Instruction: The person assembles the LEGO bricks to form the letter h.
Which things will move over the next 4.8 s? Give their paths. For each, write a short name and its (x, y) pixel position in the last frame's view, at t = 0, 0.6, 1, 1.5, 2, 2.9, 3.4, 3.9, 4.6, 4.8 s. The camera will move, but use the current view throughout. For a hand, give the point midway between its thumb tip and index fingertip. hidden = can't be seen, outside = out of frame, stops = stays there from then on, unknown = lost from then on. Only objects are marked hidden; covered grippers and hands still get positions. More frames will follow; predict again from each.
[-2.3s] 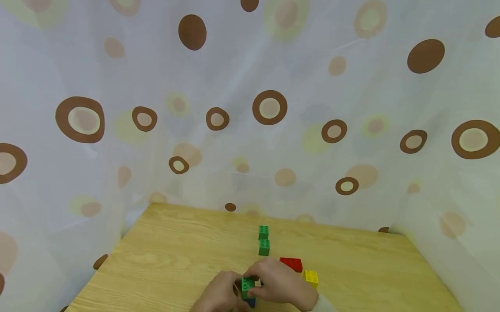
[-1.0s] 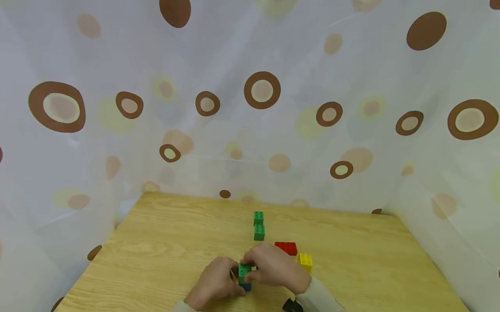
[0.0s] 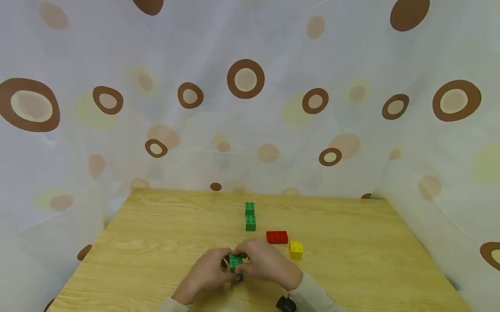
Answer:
blue square brick: (239, 276) (217, 261) stops
green square brick: (235, 263) (215, 249) stops
blue square brick: (252, 250) (252, 250) (252, 250) (252, 250) (254, 248) (273, 257) (290, 264) (294, 270) (296, 275) (297, 275)
yellow square brick: (295, 250) (295, 250) (295, 250) (295, 250) (295, 249) (295, 244) (308, 237) (300, 253) (297, 261) (297, 261)
left hand: (246, 265) (224, 251) (232, 235) (264, 237) (261, 247) (284, 253) (301, 262) (303, 266) stops
right hand: (239, 259) (271, 241) (291, 239) (298, 236) (298, 247) (299, 241) (310, 234) (302, 247) (300, 258) (301, 259)

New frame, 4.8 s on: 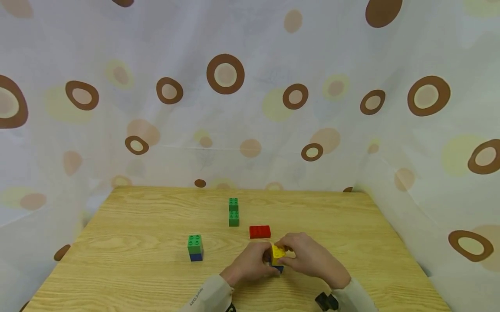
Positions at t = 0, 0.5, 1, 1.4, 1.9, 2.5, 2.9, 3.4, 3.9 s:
blue square brick: (196, 257) (196, 257) (196, 257) (196, 257) (197, 257) (198, 258) (198, 257) (212, 258) (245, 274)
green square brick: (195, 244) (195, 244) (195, 244) (195, 244) (195, 244) (195, 245) (195, 245) (207, 245) (242, 259)
blue square brick: (279, 269) (279, 269) (279, 269) (276, 268) (274, 269) (274, 269) (274, 269) (274, 262) (269, 275)
left hand: (284, 261) (283, 262) (283, 261) (271, 263) (221, 235) (209, 240) (208, 241) (222, 239) (254, 256)
right hand: (281, 253) (281, 253) (280, 253) (280, 253) (279, 253) (279, 254) (279, 256) (280, 249) (274, 260)

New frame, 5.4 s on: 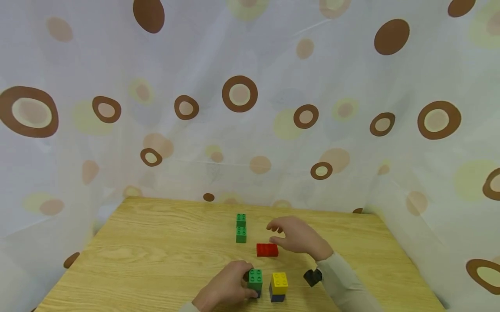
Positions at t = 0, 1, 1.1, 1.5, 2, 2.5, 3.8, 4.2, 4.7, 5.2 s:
red rectangular brick: (267, 250) (266, 250) (265, 249) (269, 256) (269, 271) stops
right hand: (274, 233) (270, 249) (269, 249) (272, 255) (273, 271) (272, 274) (275, 275) (275, 275) (274, 276) (271, 275)

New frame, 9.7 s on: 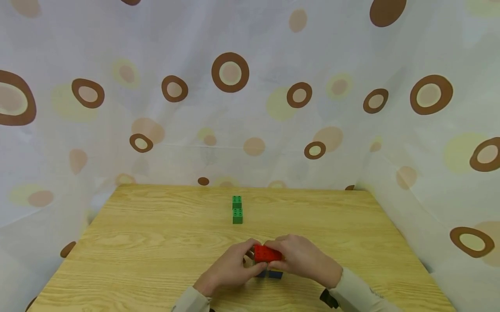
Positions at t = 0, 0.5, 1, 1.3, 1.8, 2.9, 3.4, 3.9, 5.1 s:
blue square brick: (262, 274) (259, 273) (259, 273) (259, 274) (259, 274) (269, 241) stops
green square brick: (261, 265) (260, 267) (260, 267) (260, 268) (260, 268) (271, 233) stops
blue square brick: (275, 274) (276, 274) (276, 273) (277, 274) (277, 274) (285, 243) stops
yellow square brick: (279, 264) (281, 260) (279, 266) hidden hidden (291, 230) stops
red rectangular brick: (267, 253) (268, 254) (269, 253) (268, 254) (269, 254) (279, 224) (281, 222) stops
green square brick: (237, 216) (237, 216) (237, 216) (237, 216) (237, 216) (237, 216) (239, 215) (247, 209) (277, 213)
left hand: (272, 254) (271, 255) (270, 257) (269, 258) (269, 254) (249, 214) (246, 214) (256, 208) (283, 216)
right hand: (271, 255) (276, 253) (271, 254) (272, 255) (273, 256) (282, 227) (287, 226) stops

